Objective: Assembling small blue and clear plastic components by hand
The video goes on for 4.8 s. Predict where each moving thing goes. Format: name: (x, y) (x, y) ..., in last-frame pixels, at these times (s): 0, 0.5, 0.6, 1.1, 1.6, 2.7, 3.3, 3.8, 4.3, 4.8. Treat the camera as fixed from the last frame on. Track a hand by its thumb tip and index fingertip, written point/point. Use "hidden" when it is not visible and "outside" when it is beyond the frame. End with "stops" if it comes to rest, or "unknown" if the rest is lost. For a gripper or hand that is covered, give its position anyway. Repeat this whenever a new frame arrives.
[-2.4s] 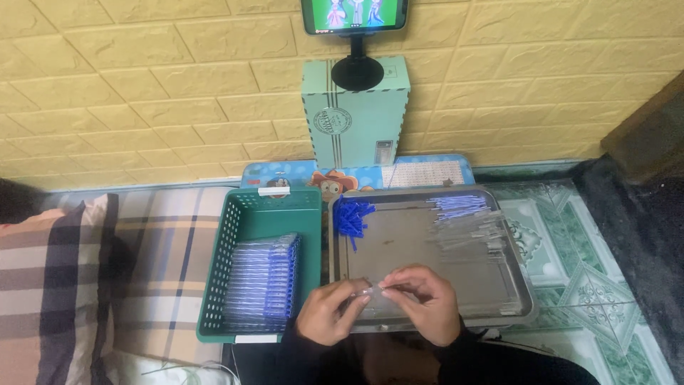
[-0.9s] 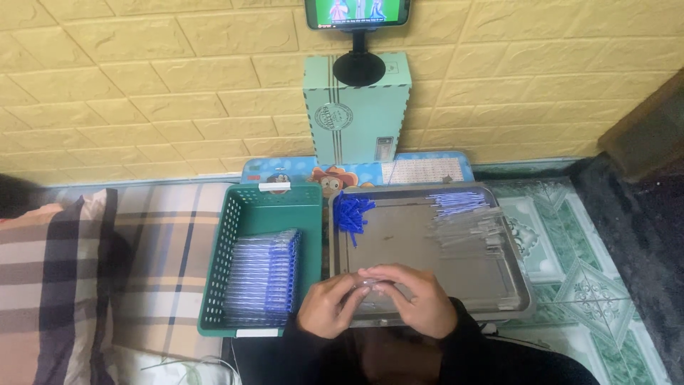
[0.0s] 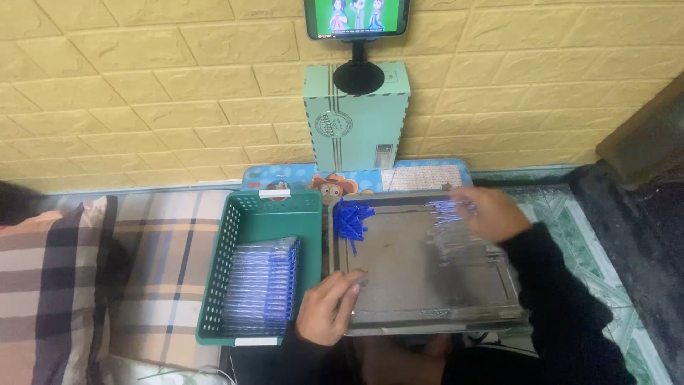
thin blue ink refill: hidden hidden hidden hidden (453, 206) (399, 265) (389, 272) (392, 271) (389, 271) (370, 277)
right hand: (461, 210)/(452, 195) (471, 210)/(467, 200) (471, 211)/(467, 202) (468, 209)/(464, 206) (468, 207)/(463, 208) (407, 270)/(404, 267) (396, 276)/(393, 272) (397, 279)/(384, 260) (396, 277)/(383, 253) (399, 271)/(387, 246)

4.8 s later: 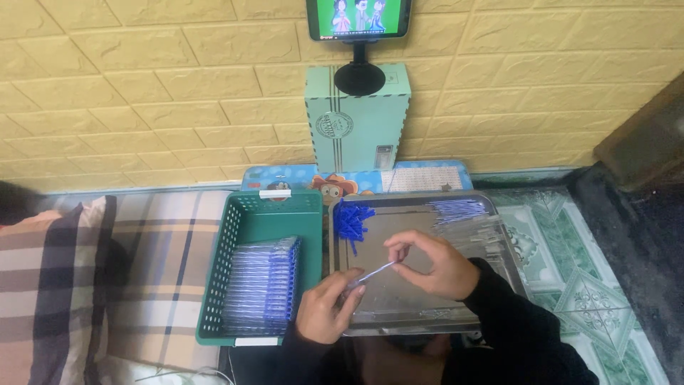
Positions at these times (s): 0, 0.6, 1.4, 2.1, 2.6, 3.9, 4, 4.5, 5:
thin blue ink refill: (370, 276) (350, 287) (351, 289) (351, 289) hidden hidden hidden hidden hidden
blue plastic pen plunger: hidden hidden hidden (361, 230) (369, 224) (373, 267) (374, 269) stops
right hand: (398, 270)/(386, 245) (384, 241)/(377, 225) (359, 238)/(367, 231) (361, 236)/(367, 234) (371, 230)/(369, 227) (389, 270)/(381, 267) (388, 271)/(380, 267) (386, 272)/(380, 269) (384, 275)/(378, 271)

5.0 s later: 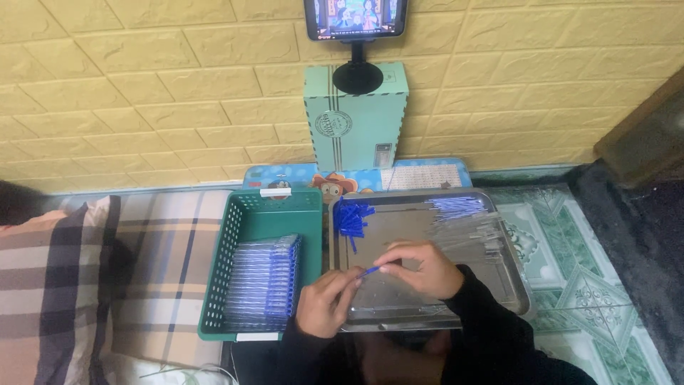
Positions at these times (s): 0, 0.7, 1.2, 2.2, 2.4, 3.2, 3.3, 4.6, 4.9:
clear pen barrel: (352, 280) (351, 284) (352, 285) (270, 285) (265, 283) (267, 251) (267, 251) (268, 248) hidden
blue plastic pen plunger: (373, 269) (360, 282) (361, 281) (287, 278) (279, 277) (284, 248) (284, 248) hidden hidden
left hand: (356, 284)/(361, 273) (356, 292)/(356, 276) (361, 291)/(356, 276) (253, 309)/(260, 288) (243, 309)/(255, 283) (255, 273)/(262, 256) (255, 273)/(261, 257) (251, 271)/(261, 251) (385, 289)/(398, 272)
right hand: (384, 272)/(377, 268) (371, 286)/(363, 272) (373, 288)/(366, 274) (428, 286)/(425, 271) (444, 286)/(442, 274) (445, 295)/(444, 284) (444, 295)/(442, 285) (454, 294)/(452, 284) (460, 289)/(460, 280)

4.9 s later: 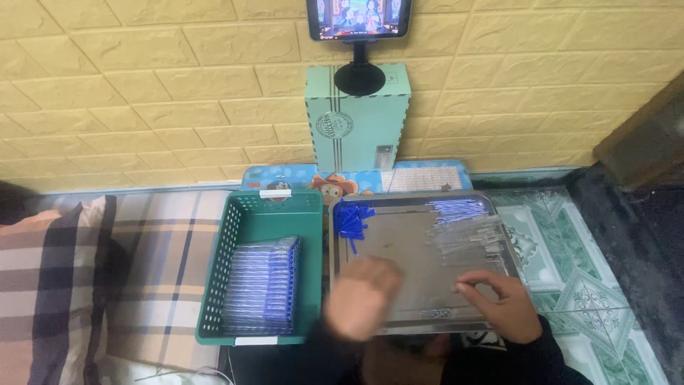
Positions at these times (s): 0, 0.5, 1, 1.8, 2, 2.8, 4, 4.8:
clear pen barrel: hidden hidden hidden hidden hidden (354, 266) (361, 279) (362, 279)
left hand: (385, 292)/(399, 276) (478, 279)/(473, 267) (476, 283)/(472, 275) (474, 290)/(468, 286) (472, 293)/(465, 289) (357, 274)/(360, 258) (361, 287)/(363, 272) (361, 286)/(364, 273)
right hand: (461, 293)/(460, 284) (460, 290)/(457, 279) (454, 292)/(451, 282) (452, 293)/(450, 281) (452, 293)/(451, 282) (390, 312)/(382, 290) (379, 316)/(373, 310) (380, 318)/(369, 312)

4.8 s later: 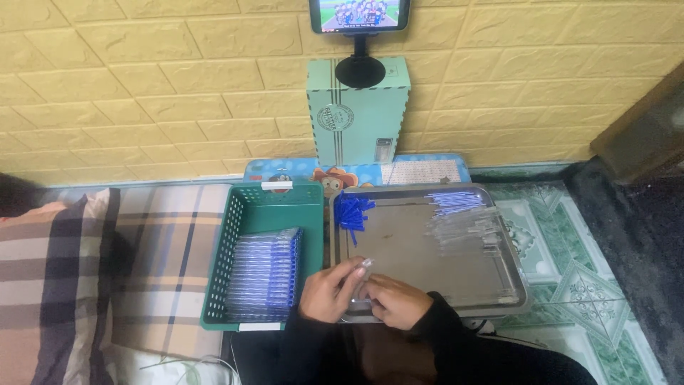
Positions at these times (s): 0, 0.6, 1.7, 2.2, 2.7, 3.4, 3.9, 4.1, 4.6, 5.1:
small metal spring: hidden (383, 257) (369, 261) hidden hidden hidden hidden hidden hidden hidden
thin blue ink refill: hidden hidden hidden hidden hidden hidden hidden hidden (444, 190) (423, 215)
right hand: (379, 307)/(368, 301) (389, 264)/(390, 253) (377, 270)/(391, 243) (408, 253)/(413, 225) (463, 213)/(460, 205) (458, 203)/(458, 204) (454, 203)/(454, 203) (456, 204)/(455, 204) (458, 202)/(454, 202) (427, 220)/(420, 215)

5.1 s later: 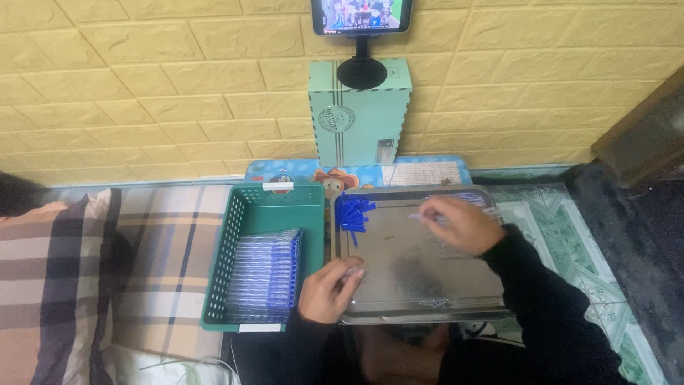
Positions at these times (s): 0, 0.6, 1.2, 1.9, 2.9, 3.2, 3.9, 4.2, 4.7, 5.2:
thin blue ink refill: (424, 217) (385, 259) (382, 260) (351, 271) (351, 270) (351, 270) (351, 270) hidden hidden hidden
blue plastic pen plunger: hidden hidden hidden hidden hidden (369, 206) (370, 208) (375, 209) (382, 206) (369, 251)
right hand: (428, 222)/(421, 217) (392, 259)/(386, 257) (389, 266)/(371, 246) (393, 227)/(382, 208) (375, 209)/(375, 199) (374, 208)/(375, 202) (380, 208)/(378, 206) (388, 209)/(387, 209) (398, 210)/(378, 203) (399, 250)/(371, 247)

